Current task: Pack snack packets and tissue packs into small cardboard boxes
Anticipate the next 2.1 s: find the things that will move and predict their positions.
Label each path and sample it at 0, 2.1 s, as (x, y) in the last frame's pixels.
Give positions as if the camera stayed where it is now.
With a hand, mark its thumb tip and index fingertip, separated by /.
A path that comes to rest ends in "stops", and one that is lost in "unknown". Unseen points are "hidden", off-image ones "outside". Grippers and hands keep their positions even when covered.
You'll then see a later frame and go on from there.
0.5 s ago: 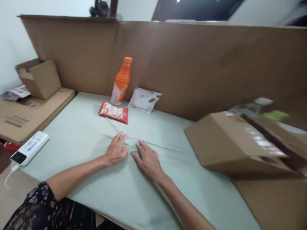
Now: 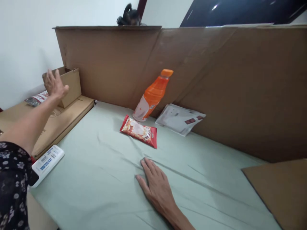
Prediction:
small open cardboard box: (66, 86) (174, 191)
left hand: (71, 83)/(62, 71) (129, 196)/(130, 189)

